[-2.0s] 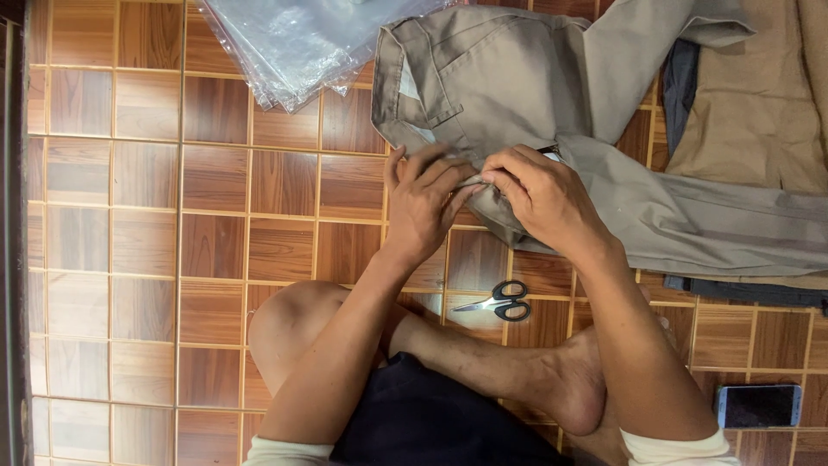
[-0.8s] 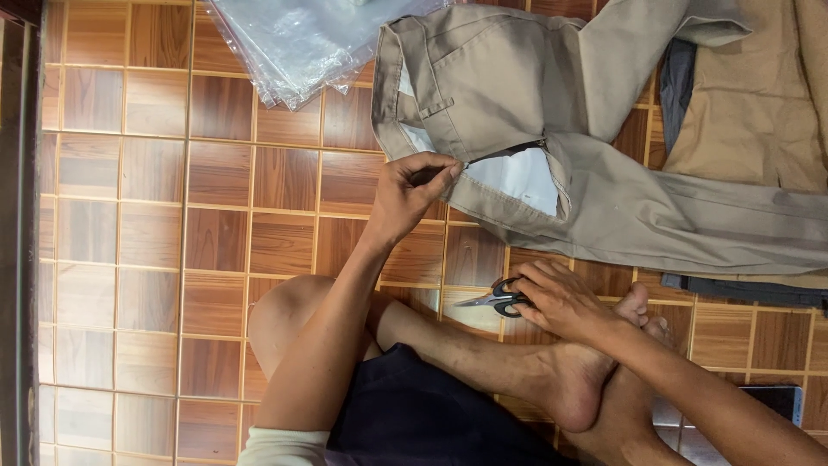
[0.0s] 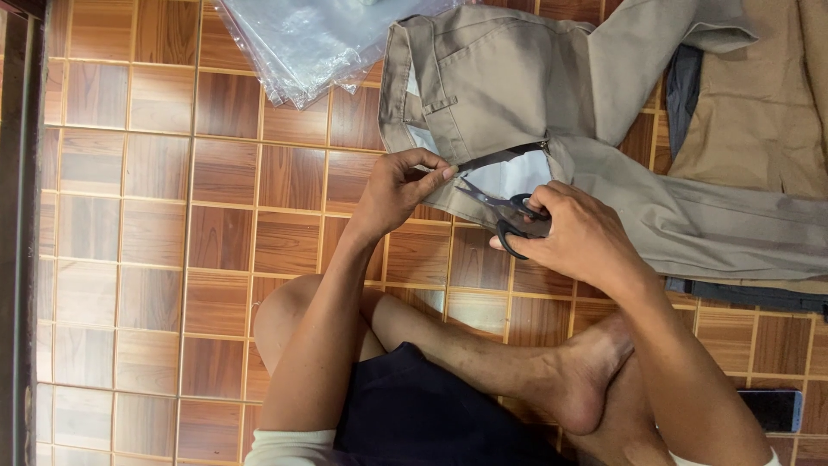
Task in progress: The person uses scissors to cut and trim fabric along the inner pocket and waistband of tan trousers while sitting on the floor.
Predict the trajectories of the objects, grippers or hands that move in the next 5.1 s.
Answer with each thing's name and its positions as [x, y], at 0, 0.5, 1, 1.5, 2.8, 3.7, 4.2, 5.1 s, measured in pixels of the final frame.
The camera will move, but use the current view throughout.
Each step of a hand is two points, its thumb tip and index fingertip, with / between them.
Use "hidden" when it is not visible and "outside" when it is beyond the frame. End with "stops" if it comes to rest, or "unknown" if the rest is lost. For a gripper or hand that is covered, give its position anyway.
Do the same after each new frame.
black-handled scissors: [502, 214] [501, 216] [493, 219] [572, 161] [614, 185] [541, 198] stops
left hand: [453, 174]/[452, 172] [444, 176]/[442, 173] [435, 183]/[433, 181] [447, 200]/[444, 188] [484, 172]/[470, 153] [484, 177]/[466, 152] stops
right hand: [508, 243]/[533, 226] [506, 248]/[530, 234] [503, 254]/[523, 238] [535, 174]/[591, 168] [584, 205]/[623, 192] [537, 231]/[563, 215] [532, 232]/[561, 215] [533, 228]/[567, 204]

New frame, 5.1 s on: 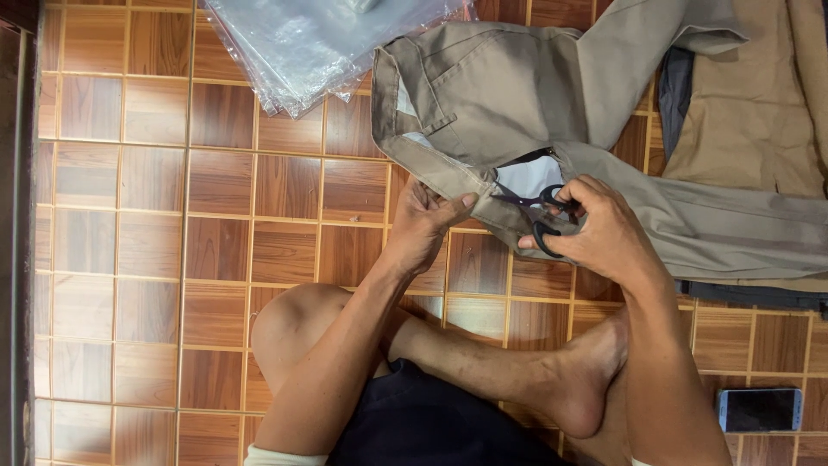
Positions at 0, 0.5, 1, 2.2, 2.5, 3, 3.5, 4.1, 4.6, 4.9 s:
black-handled scissors: [532, 208] [524, 203] [523, 207] [555, 283] [537, 216] [519, 213] stops
left hand: [477, 198]/[454, 169] [479, 196]/[458, 164] [480, 200]/[459, 167] [468, 196]/[465, 177] [478, 202]/[469, 179] [474, 193]/[460, 169] stops
right hand: [527, 241]/[560, 217] [529, 230]/[547, 211] [522, 232]/[544, 220] [572, 314]/[594, 292] [528, 261]/[561, 233] [508, 253]/[530, 232] [515, 256]/[544, 230] [518, 249]/[547, 229] [525, 245]/[555, 227] [527, 246]/[553, 232]

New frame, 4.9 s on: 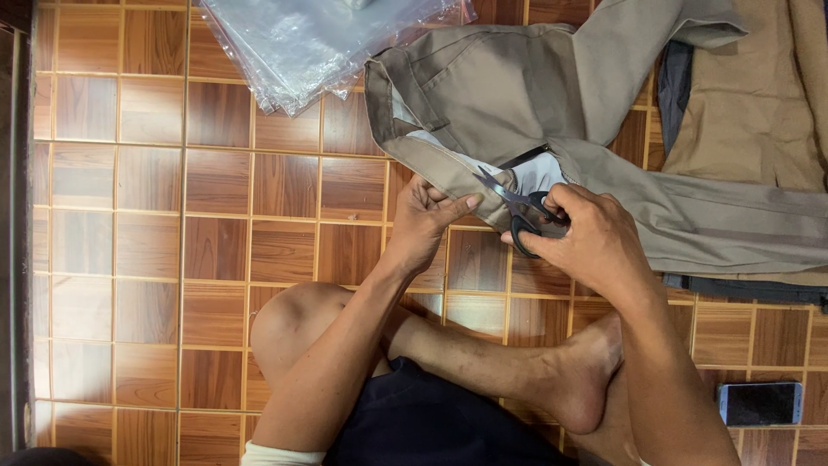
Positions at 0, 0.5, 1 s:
black-handled scissors: [516, 207] [518, 208] [519, 276]
left hand: [481, 201]/[463, 166] [480, 200]/[463, 168] [457, 176]/[445, 161]
right hand: [524, 241]/[551, 227] [526, 237]/[550, 229] [529, 300]/[536, 286]

